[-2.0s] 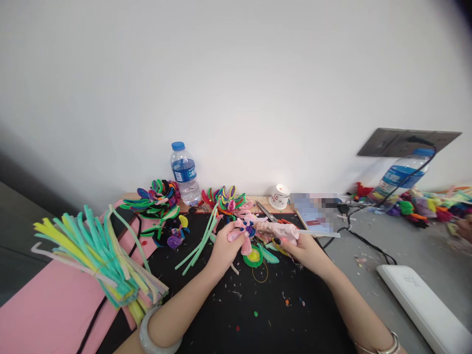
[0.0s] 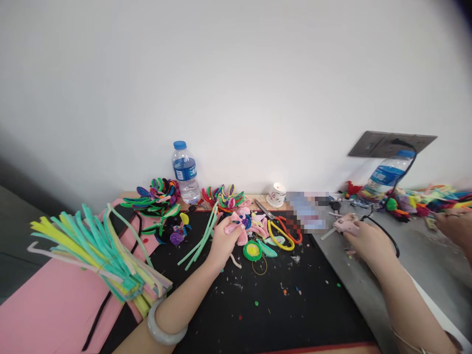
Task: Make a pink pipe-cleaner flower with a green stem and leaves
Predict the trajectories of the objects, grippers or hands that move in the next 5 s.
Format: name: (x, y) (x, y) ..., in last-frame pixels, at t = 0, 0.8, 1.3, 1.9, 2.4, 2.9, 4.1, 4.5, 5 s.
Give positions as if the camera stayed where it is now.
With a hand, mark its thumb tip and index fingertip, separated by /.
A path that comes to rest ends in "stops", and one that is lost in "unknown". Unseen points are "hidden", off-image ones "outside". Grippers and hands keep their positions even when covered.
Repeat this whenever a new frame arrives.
pink pipe-cleaner flower: (240, 227) (242, 224) (245, 231) (246, 231) hidden hidden (249, 235) stops
mint green pipe-cleaner leaf: (268, 250) (270, 222) (272, 231) (278, 233) (272, 228) stops
right hand: (344, 228)/(346, 227) (274, 228)/(276, 230) (269, 230)/(271, 229) (274, 227)/(280, 233) (270, 227)/(275, 228) (271, 228)/(271, 228) (271, 228)/(277, 229) (273, 228)/(276, 232) (270, 232)/(264, 232)

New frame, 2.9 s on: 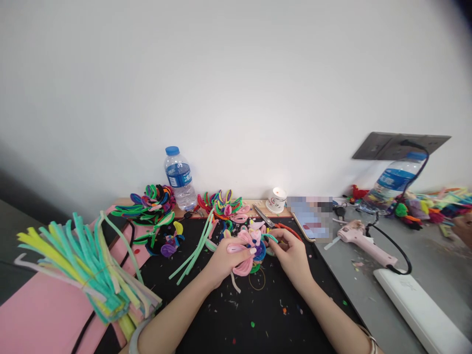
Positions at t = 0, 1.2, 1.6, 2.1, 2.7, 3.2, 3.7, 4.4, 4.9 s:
mint green pipe-cleaner leaf: (270, 238) (267, 237) (266, 236) (266, 239) (261, 234) (277, 236) (272, 244) (273, 243) (273, 248)
right hand: (269, 238)/(269, 238) (269, 239)/(275, 239) (271, 239)/(274, 243) (267, 243)/(262, 243) (279, 235)/(274, 228) (274, 236)/(271, 235) (267, 242)/(271, 249) (267, 242)/(268, 246) (266, 244)/(262, 250)

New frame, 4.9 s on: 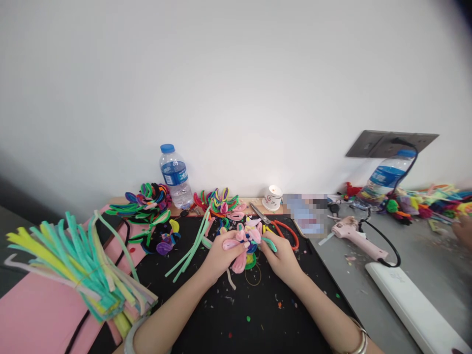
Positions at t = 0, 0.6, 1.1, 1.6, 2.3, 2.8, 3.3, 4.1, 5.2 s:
pink pipe-cleaner flower: (243, 242) (242, 243) (239, 242) (231, 235) (238, 232) stops
pink hot glue gun: (351, 232) (351, 232) (351, 232) (346, 230) (348, 228) (316, 216) (274, 236) (272, 235) (301, 235)
mint green pipe-cleaner leaf: (269, 244) (265, 247) (261, 242) (252, 229) (250, 219) (249, 217) (251, 221) (252, 220) (248, 218)
left hand: (251, 243)/(250, 241) (249, 246)/(244, 246) (248, 242)/(243, 241) (240, 231)/(236, 234) (235, 231)/(232, 232) (240, 234)/(237, 230) (243, 237)/(239, 228) (243, 238)/(241, 227) (239, 234)/(236, 228)
right hand: (262, 240)/(258, 246) (257, 244)/(250, 243) (260, 245)/(260, 245) (349, 235)/(350, 228) (350, 238)/(359, 236) (307, 227)/(302, 222) (273, 243)/(266, 233) (271, 242)/(263, 232) (303, 245)/(292, 232)

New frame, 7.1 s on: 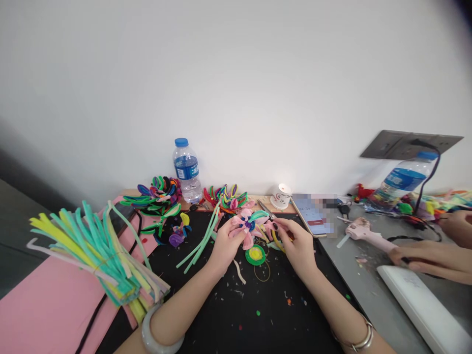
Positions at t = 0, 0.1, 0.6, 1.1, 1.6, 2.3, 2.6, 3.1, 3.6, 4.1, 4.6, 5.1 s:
pink pipe-cleaner flower: (246, 225) (248, 226) (249, 229) (250, 228) (253, 230) stops
mint green pipe-cleaner leaf: (259, 215) (261, 217) (265, 220) (267, 222) (269, 223) stops
pink pipe-cleaner petal: (269, 226) (275, 228) (273, 233) (272, 233) (274, 236) stops
left hand: (249, 228)/(248, 224) (251, 230)/(249, 224) (255, 234)/(253, 221) (256, 234)/(254, 223) (257, 235)/(254, 225) (258, 238)/(255, 226) (259, 238)/(257, 231) stops
right hand: (279, 227)/(273, 222) (274, 229)/(272, 227) (268, 231)/(271, 236) (268, 231)/(270, 235) (267, 233)/(266, 242) (266, 235)/(274, 248) (266, 234)/(273, 247) (266, 235)/(272, 248) (266, 234)/(269, 248) stops

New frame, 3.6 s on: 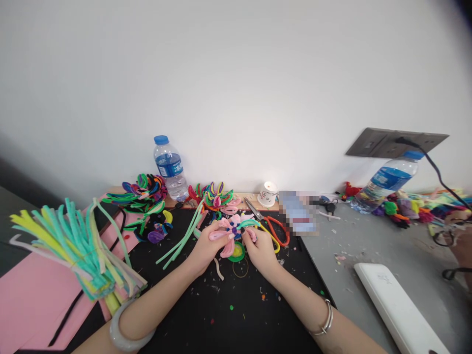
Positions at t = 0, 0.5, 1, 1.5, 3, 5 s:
pink hot glue gun: (342, 233) (342, 233) (342, 233) (342, 233) (342, 233) (354, 211)
mint green pipe-cleaner leaf: (249, 223) (249, 224) (249, 223) (248, 223) (252, 227) (239, 214)
right hand: (245, 231)/(247, 245) (245, 231)/(248, 245) (245, 232)/(247, 246) (245, 232)/(246, 245) (246, 229)/(246, 232) (340, 218)/(333, 207)

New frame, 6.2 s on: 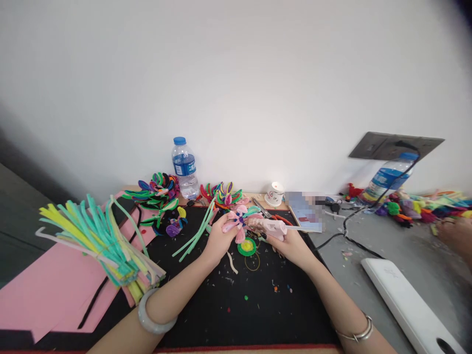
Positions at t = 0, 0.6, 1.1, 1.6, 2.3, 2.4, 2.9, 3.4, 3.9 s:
pink pipe-cleaner flower: (239, 220) (239, 221) (236, 220) (236, 219) (231, 212) (231, 211) (231, 213) (240, 219) (242, 222)
pink hot glue gun: (270, 227) (267, 230) (303, 228) (356, 223) (353, 231) stops
mint green pipe-cleaner leaf: (253, 210) (256, 215) (249, 209) (248, 209) (239, 201) (239, 201) (241, 202) (250, 209) (254, 212)
pink pipe-cleaner petal: hidden hidden hidden hidden hidden hidden (269, 212) (263, 232) (256, 222)
left hand: (242, 225)/(240, 222) (240, 226)/(242, 217) (237, 223)/(236, 222) (238, 224)/(237, 218) (235, 218)/(232, 213) (234, 218)/(231, 213) (236, 218)/(233, 216) (240, 223)/(239, 221) (242, 226)/(242, 222)
right hand: (267, 236)/(258, 225) (266, 239)/(257, 226) (298, 238)/(298, 247) (358, 235)/(361, 232) (291, 224)/(287, 226) (272, 226)/(267, 226) (267, 220)/(267, 203) (264, 234)/(258, 236) (256, 237)/(247, 236)

